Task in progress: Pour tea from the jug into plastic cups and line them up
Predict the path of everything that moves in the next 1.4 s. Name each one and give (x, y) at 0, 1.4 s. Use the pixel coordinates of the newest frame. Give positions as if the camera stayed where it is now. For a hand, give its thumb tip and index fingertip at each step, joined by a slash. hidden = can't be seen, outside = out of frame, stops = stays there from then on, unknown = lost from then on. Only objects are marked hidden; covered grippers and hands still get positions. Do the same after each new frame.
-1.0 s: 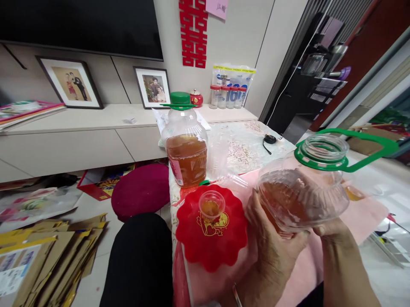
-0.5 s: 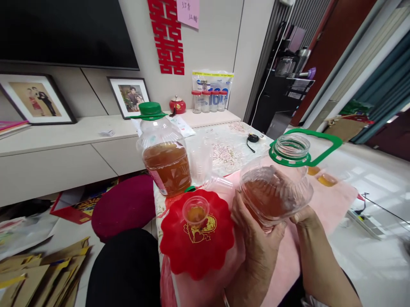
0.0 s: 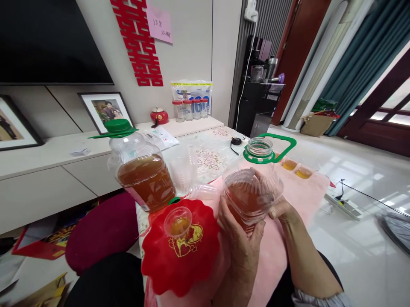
open clear tea jug with green handle: (252, 189) (259, 198)
left hand: (257, 218)/(223, 198) (190, 230)/(150, 211)
right hand: (258, 191)/(245, 182) (305, 228)/(312, 217)

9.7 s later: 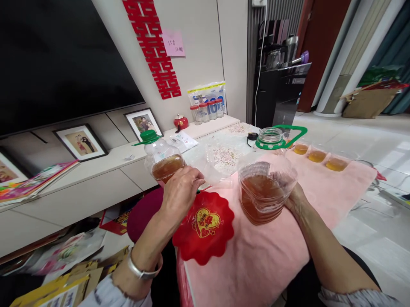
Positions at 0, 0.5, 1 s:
small clear plastic cup: (201, 182) (203, 210) (203, 216)
left hand: (201, 180)/(201, 182) (194, 213)/(196, 224) (198, 224)/(203, 221)

